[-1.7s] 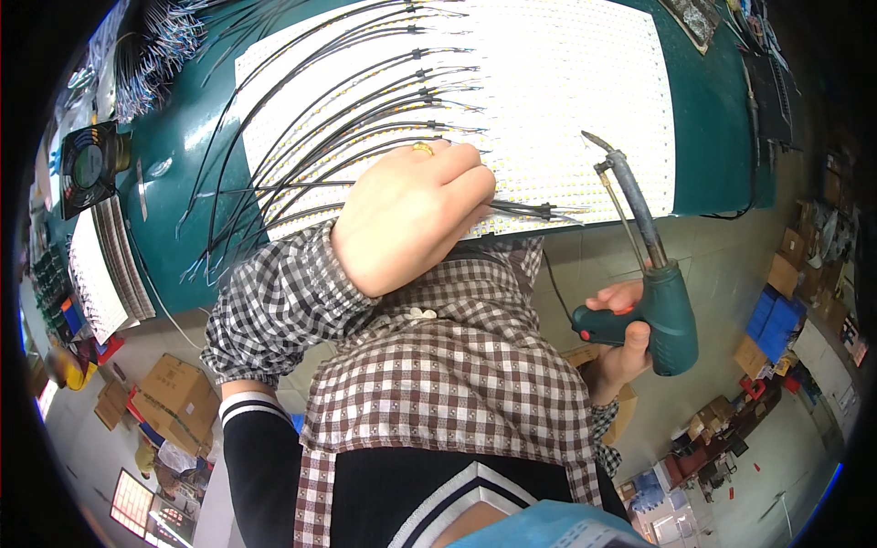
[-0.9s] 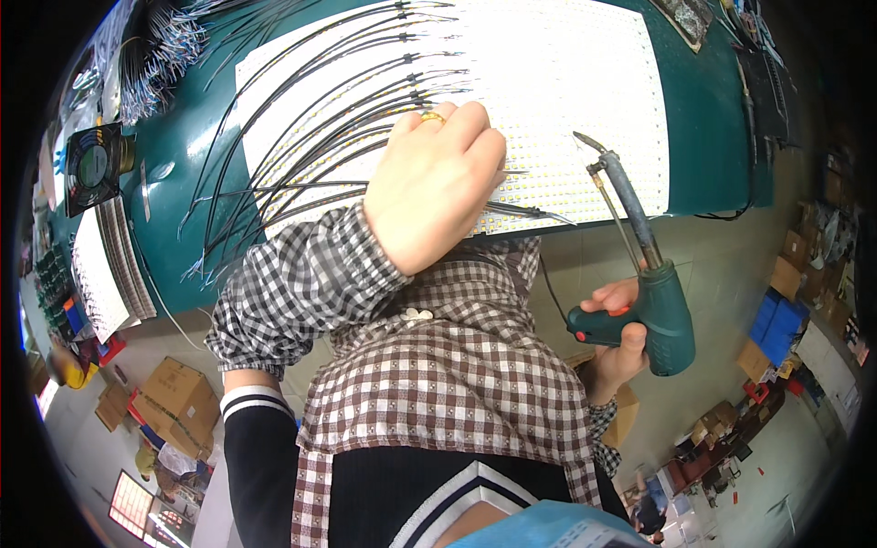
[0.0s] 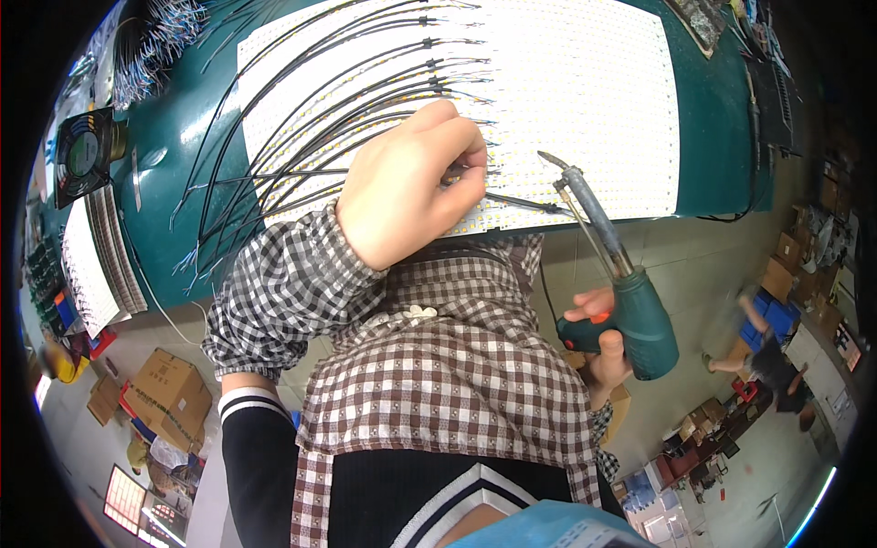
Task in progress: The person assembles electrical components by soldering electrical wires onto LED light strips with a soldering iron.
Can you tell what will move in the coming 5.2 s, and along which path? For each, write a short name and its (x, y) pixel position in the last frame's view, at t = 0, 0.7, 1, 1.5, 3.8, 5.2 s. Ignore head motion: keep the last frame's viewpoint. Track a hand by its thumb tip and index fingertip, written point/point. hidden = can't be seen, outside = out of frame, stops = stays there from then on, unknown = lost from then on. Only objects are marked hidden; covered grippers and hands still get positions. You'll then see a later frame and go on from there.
green soldering gun: (634, 297) (607, 292) (604, 291) (615, 291) (604, 293) (655, 299)
right hand: (607, 348)/(597, 295) (573, 332)/(580, 293) (558, 331)/(592, 268) (587, 330)/(575, 298) (561, 332)/(593, 268) (631, 337)/(619, 298)

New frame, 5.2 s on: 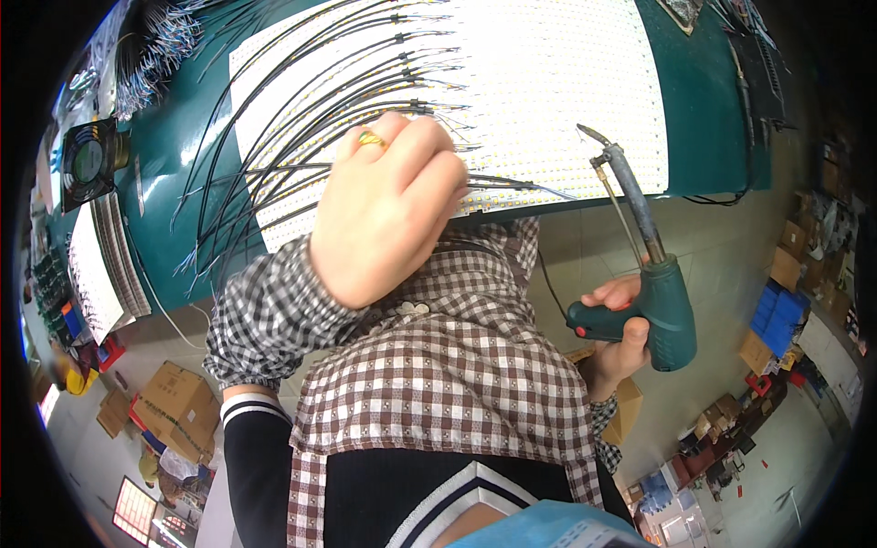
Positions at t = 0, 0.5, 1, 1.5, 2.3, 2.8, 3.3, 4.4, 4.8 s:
green soldering gun: (660, 285) (658, 291) (660, 284) (654, 284) (612, 292) stops
left hand: (447, 191)/(454, 181) (463, 195)/(476, 179) (454, 198)/(456, 187) (447, 173)/(445, 163) (447, 173)/(442, 166) (447, 173)/(441, 166) (444, 171)/(439, 164) (460, 164)/(453, 157) (462, 168)/(451, 160)
right hand: (637, 326)/(623, 288) (635, 334)/(621, 289) (639, 329)/(622, 283) (632, 328)/(619, 276) (586, 332)/(574, 303) (556, 333)/(590, 264) (566, 331)/(574, 292) (583, 328)/(571, 289) (580, 331)/(566, 301)

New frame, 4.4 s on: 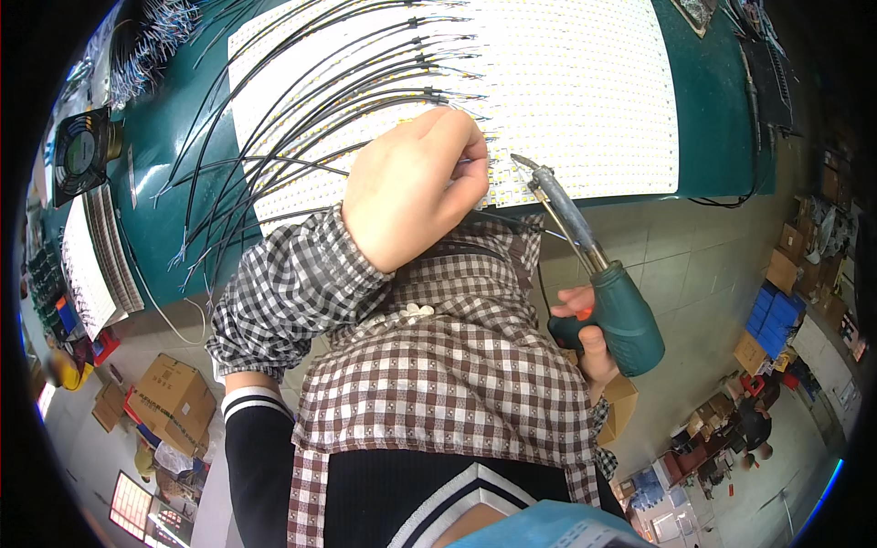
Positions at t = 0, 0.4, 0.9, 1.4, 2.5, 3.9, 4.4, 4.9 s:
green soldering gun: (615, 290) (614, 291) (607, 290) (613, 293) (648, 295) (599, 307) (597, 306) (605, 308)
left hand: (474, 164)/(467, 156) (476, 167)/(465, 159) (475, 166)/(464, 160) (475, 167)/(465, 162) (460, 186)/(457, 178) (461, 191)/(459, 181) stops
right hand: (589, 331)/(578, 290) (586, 333)/(572, 302) (577, 327)/(571, 303) (584, 332)/(573, 303) (629, 338)/(613, 293) (556, 348)/(576, 292) (555, 345)/(585, 283) (571, 347)/(564, 316)

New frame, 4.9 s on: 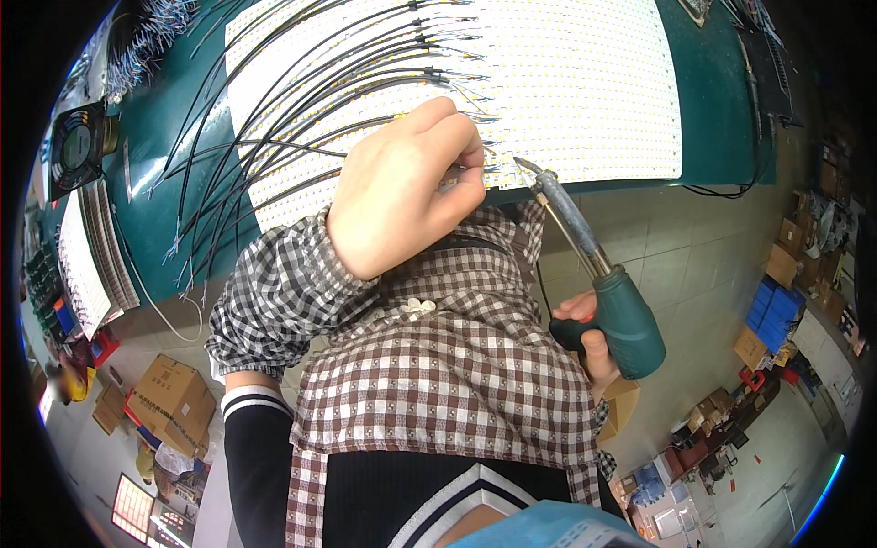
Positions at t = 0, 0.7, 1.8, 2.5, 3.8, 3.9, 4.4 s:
green soldering gun: (618, 295) (624, 290) (606, 290) (613, 295) (689, 268) (696, 266) (690, 295)
black two-core cable: (336, 153) (338, 151) (339, 153) hidden (363, 170) stops
black two-core cable: hidden hidden hidden hidden outside (406, 15) (417, 4)
right hand: (585, 335)/(575, 303) (598, 331)/(585, 282) (563, 331)/(594, 266) (588, 337)/(572, 305) (683, 294)/(663, 231) (691, 303)/(677, 230) (682, 337)/(675, 260)

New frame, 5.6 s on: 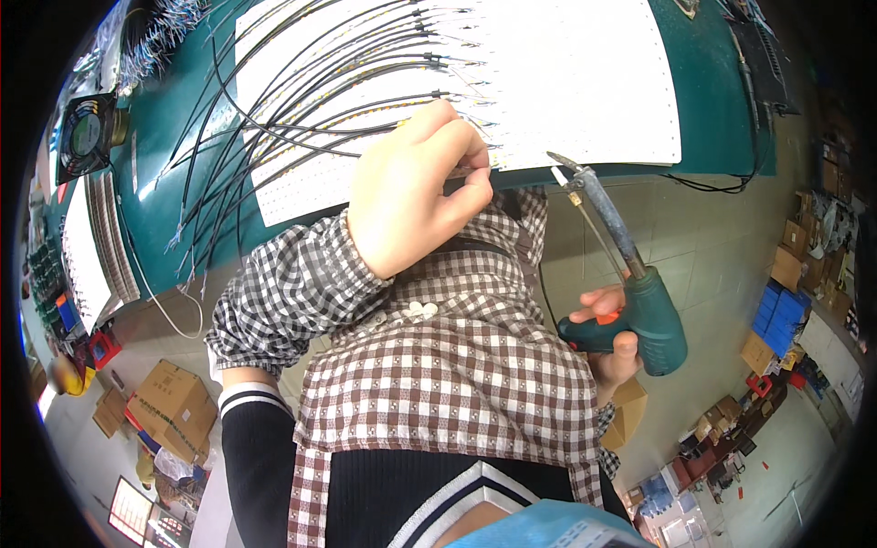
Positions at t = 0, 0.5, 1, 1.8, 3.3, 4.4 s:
green soldering gun: (645, 295) (627, 295) (616, 291) stops
right hand: (630, 345)/(611, 287) (597, 339)/(591, 298) (588, 328)/(579, 301) (579, 334)/(593, 278) (596, 332)/(580, 297) (595, 338)/(579, 300)

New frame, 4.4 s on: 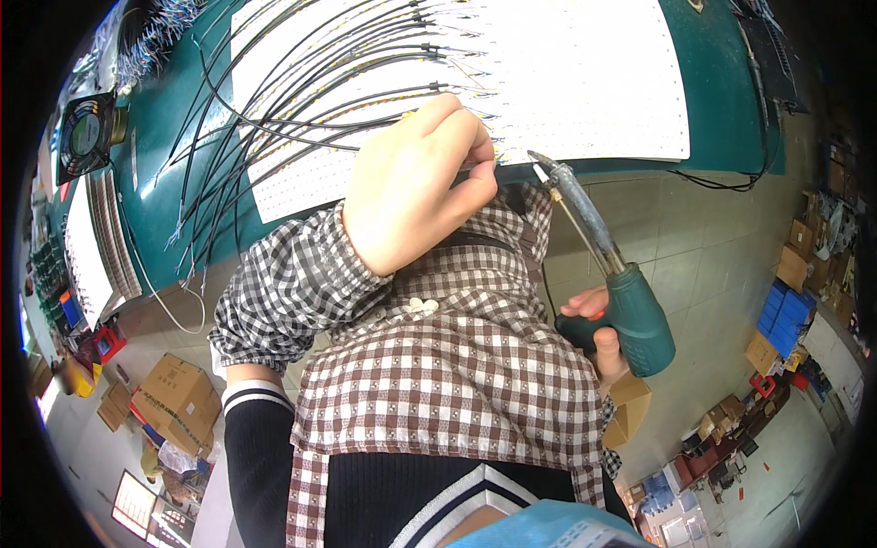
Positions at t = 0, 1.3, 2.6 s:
green soldering gun: (629, 292) (726, 122) (720, 125)
bunch of black cables: (318, 63) (342, 115) (321, 116)
black two-core cable: hidden (376, 184) (342, 179)
right hand: (602, 338)/(587, 298) (749, 156)/(699, 105) (741, 153)/(689, 96)

